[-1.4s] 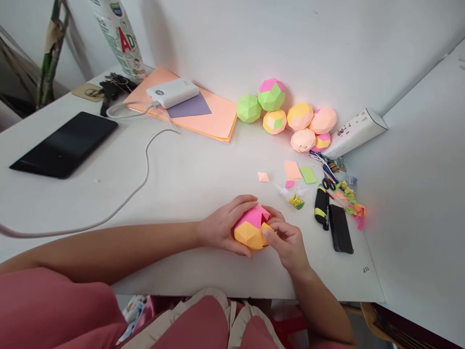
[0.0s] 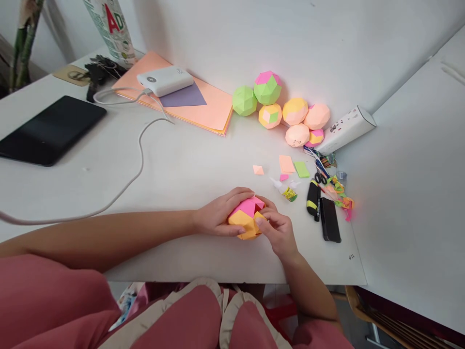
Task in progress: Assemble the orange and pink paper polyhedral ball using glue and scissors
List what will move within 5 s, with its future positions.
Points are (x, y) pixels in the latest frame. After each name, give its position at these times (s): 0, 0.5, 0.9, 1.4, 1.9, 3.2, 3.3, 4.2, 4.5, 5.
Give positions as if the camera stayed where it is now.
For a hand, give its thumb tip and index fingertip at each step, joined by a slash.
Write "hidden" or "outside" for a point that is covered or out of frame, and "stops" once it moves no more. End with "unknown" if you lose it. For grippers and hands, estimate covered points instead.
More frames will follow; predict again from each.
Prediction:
unfinished orange and pink paper ball: (247, 218) (248, 217) (248, 217) (248, 217) (249, 215) (249, 208) (248, 209) (248, 217) (247, 218) (245, 223)
left hand: (245, 233)/(259, 196) (244, 232)/(259, 218) (245, 231)/(253, 223) (245, 230)/(253, 222) (241, 229)/(258, 211) (246, 227)/(256, 192) (246, 228)/(256, 192) (248, 218)/(258, 199) (252, 215)/(252, 193) (255, 213)/(253, 206)
right hand: (255, 217)/(255, 228) (255, 219)/(252, 227) (255, 219)/(252, 227) (259, 218)/(252, 227) (259, 217)/(254, 224) (254, 221)/(262, 211) (252, 222)/(258, 216) (249, 224)/(246, 218) (250, 224)/(246, 218) (247, 227)/(242, 223)

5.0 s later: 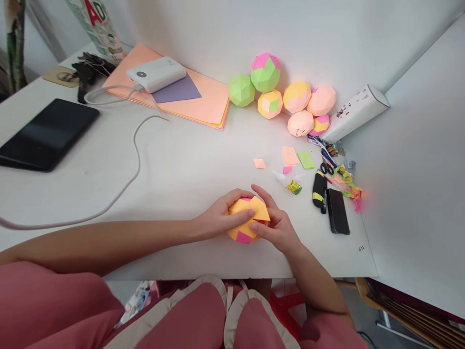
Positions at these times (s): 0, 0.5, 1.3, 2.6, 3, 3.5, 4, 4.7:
small peach diamond paper piece: (259, 164) (259, 164) (259, 164) (259, 164) (259, 164) (257, 164) (268, 167) (257, 270)
left hand: (256, 209)/(255, 201) (256, 213)/(256, 202) (256, 214)/(257, 202) (245, 223)/(259, 197) (238, 193)/(253, 190) (242, 187)/(251, 192) (234, 161)/(242, 175) (261, 275)/(256, 275)
right hand: (249, 224)/(244, 219) (250, 225)/(244, 221) (250, 227)/(243, 218) (256, 223)/(254, 223) (292, 186)/(285, 191) (259, 162)/(259, 155) (272, 168)/(270, 163) (275, 274)/(268, 266)

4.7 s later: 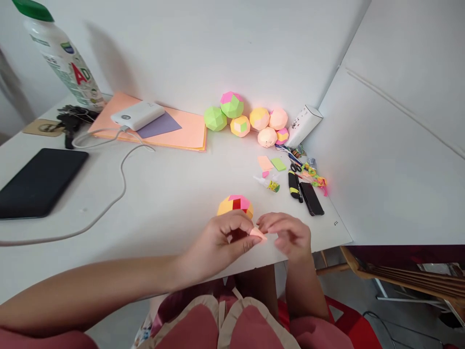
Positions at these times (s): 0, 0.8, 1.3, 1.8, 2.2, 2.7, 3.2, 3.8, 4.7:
small peach diamond paper piece: (258, 234) (235, 180) (232, 178) (234, 181) (234, 181) (234, 181) (235, 181) (235, 181) (237, 176)
small glue bottle with yellow-green label: (270, 184) (288, 166) (271, 157) (262, 156) (262, 156) (261, 158) (263, 158) stops
left hand: (261, 236)/(259, 241) (240, 179)/(236, 185) (235, 179)/(236, 185) (238, 182)/(235, 188) (239, 182)/(236, 188) (239, 182)/(236, 188) (239, 181)/(235, 187) (238, 180)/(236, 187) (239, 179)/(242, 181)
right hand: (271, 236)/(265, 231) (283, 167)/(286, 160) (266, 153)/(269, 148) (255, 152)/(260, 151) (254, 152)/(259, 152) (254, 154)/(258, 152) (253, 156)/(258, 154) (255, 155)/(260, 153) (262, 161)/(269, 158)

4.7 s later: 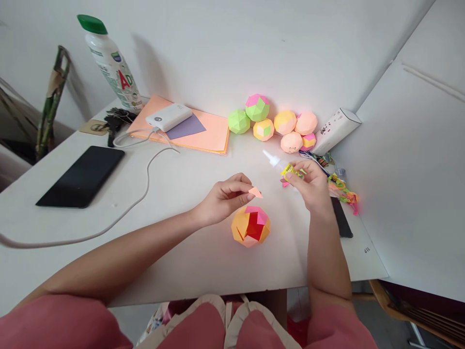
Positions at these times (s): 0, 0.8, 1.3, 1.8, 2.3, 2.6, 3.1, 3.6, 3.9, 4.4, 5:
unfinished orange and pink paper ball: (251, 226) (251, 226) (251, 226) (257, 225) (258, 219) (258, 221) (256, 214) stops
small peach diamond paper piece: (256, 193) (266, 213) (275, 211) (273, 210) (288, 193) (278, 202) hidden hidden hidden hidden hidden
small glue bottle with yellow-green label: (289, 171) (281, 186) stops
left hand: (257, 196)/(261, 197) (264, 216)/(267, 225) (231, 247)/(258, 196) (257, 248)/(264, 207) (260, 215)/(265, 214) (257, 218)/(266, 214) (260, 232)/(257, 196) (259, 233)/(253, 193) (257, 231)/(252, 192) (256, 230)/(256, 193) (258, 231)/(257, 193)
right hand: (285, 174)/(293, 171) (270, 218)/(269, 216) (278, 213)/(275, 215) (277, 207)/(275, 208) (293, 192)/(290, 199) (280, 199)/(279, 207) (265, 224)/(263, 219) (268, 213)/(265, 219) (267, 214)/(265, 219) (265, 216)/(265, 221) (257, 220)/(259, 220)

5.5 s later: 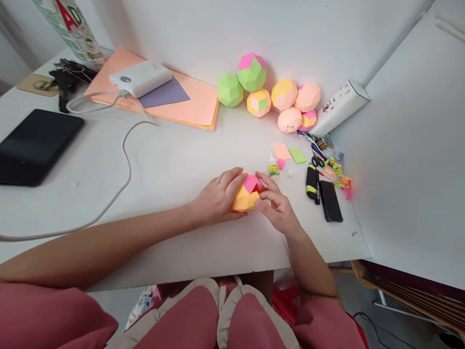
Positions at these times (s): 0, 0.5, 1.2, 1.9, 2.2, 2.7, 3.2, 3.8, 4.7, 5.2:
unfinished orange and pink paper ball: (246, 193) (246, 191) (245, 190) (244, 191) (245, 193) (247, 196) (246, 198) (248, 203) stops
small peach diamond paper piece: hidden hidden hidden (272, 191) (273, 183) (274, 189) (268, 195) (268, 201) (264, 208) (262, 206)
left hand: (245, 209)/(249, 175) (247, 206)/(249, 177) (247, 206)/(248, 176) (243, 211)/(244, 177) (243, 211)/(246, 179) (244, 215)/(251, 183) (245, 215)/(254, 184) (245, 226)/(255, 184) (242, 232)/(253, 189) (243, 229)/(253, 187)
right hand: (255, 200)/(254, 206) (249, 200)/(248, 205) (248, 202)/(249, 204) (276, 189)/(275, 195) (279, 189)/(276, 194) (280, 196)/(277, 197) (274, 190)/(275, 194) (272, 197)/(271, 199) (270, 205)/(267, 208) (267, 203)/(264, 206)

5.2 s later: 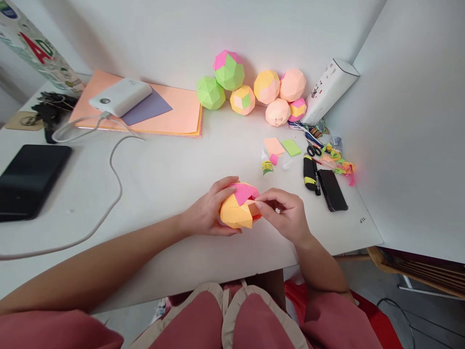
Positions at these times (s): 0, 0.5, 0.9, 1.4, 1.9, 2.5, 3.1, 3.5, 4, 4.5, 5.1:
unfinished orange and pink paper ball: (240, 206) (239, 201) (239, 199) (243, 204) (241, 208) (240, 200) (240, 201) (243, 212) (237, 223) stops
small peach diamond paper piece: (252, 207) (251, 203) (253, 202) (253, 202) (249, 203) (249, 203) (250, 203) (249, 204) (239, 226) (239, 218) (238, 219)
left hand: (240, 232)/(239, 188) (243, 223)/(240, 189) (243, 218)/(246, 198) (242, 227)/(248, 200) (243, 236)/(246, 194) (245, 228)/(246, 200) (246, 233)/(248, 199) (240, 221)/(248, 194) (238, 251)/(258, 204) (239, 232)/(249, 209) (238, 231)/(245, 211)
right hand: (257, 203)/(255, 206) (254, 199)/(255, 200) (254, 201)/(255, 197) (253, 200)/(254, 196) (258, 194)/(263, 190) (246, 200)/(245, 208) (245, 201)/(246, 206) (250, 194)/(239, 203) (252, 210)/(245, 212) (249, 226)/(249, 228) (253, 225)/(254, 230)

